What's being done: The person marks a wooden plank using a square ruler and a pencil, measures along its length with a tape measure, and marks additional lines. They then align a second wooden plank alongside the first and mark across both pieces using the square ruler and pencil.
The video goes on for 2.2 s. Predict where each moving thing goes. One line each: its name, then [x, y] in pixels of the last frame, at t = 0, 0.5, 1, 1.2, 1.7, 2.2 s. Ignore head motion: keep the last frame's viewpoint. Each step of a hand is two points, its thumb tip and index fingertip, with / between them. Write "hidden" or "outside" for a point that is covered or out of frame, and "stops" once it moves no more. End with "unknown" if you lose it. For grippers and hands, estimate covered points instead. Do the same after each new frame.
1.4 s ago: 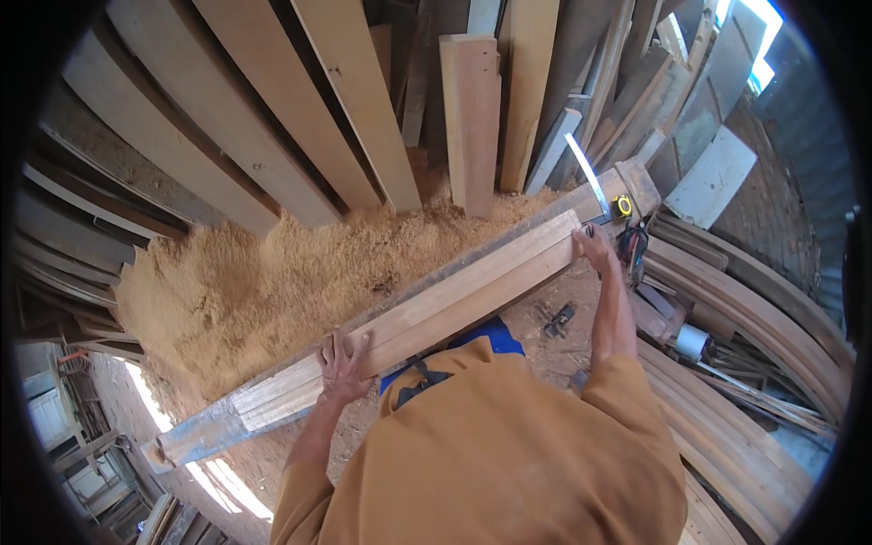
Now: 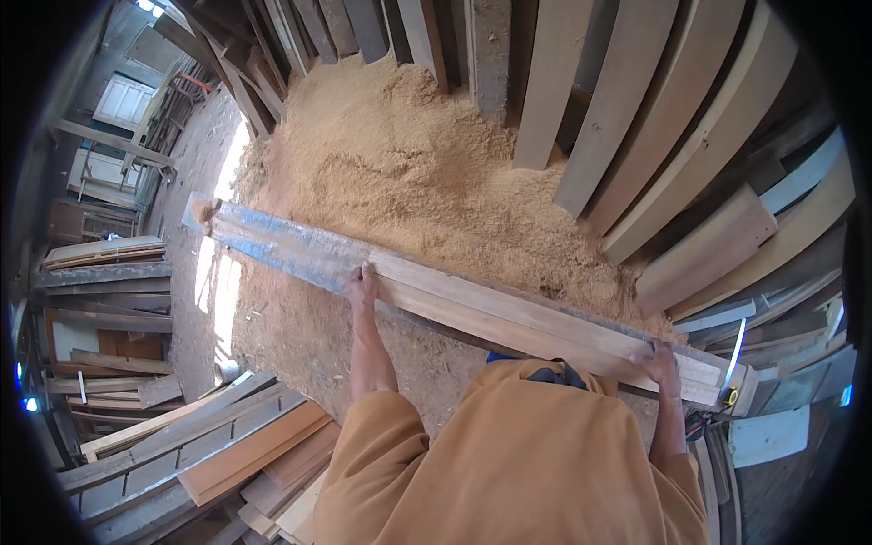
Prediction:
long pale wooden plank: [507, 334] [509, 335] [538, 356] [553, 368] stops
dark pencil: hidden hidden [669, 379] [688, 415] [731, 415] [724, 387]
left hand: [366, 262]/[365, 266] [368, 263]/[367, 266] [536, 324]/[544, 271] [561, 370]/[596, 328] [571, 369]/[610, 349] [615, 382]/[650, 369]
right hand: [632, 362]/[652, 339] [630, 365]/[651, 339] [658, 374]/[668, 377] [687, 405]/[675, 413] [738, 405]/[729, 403] [735, 390]/[729, 390]

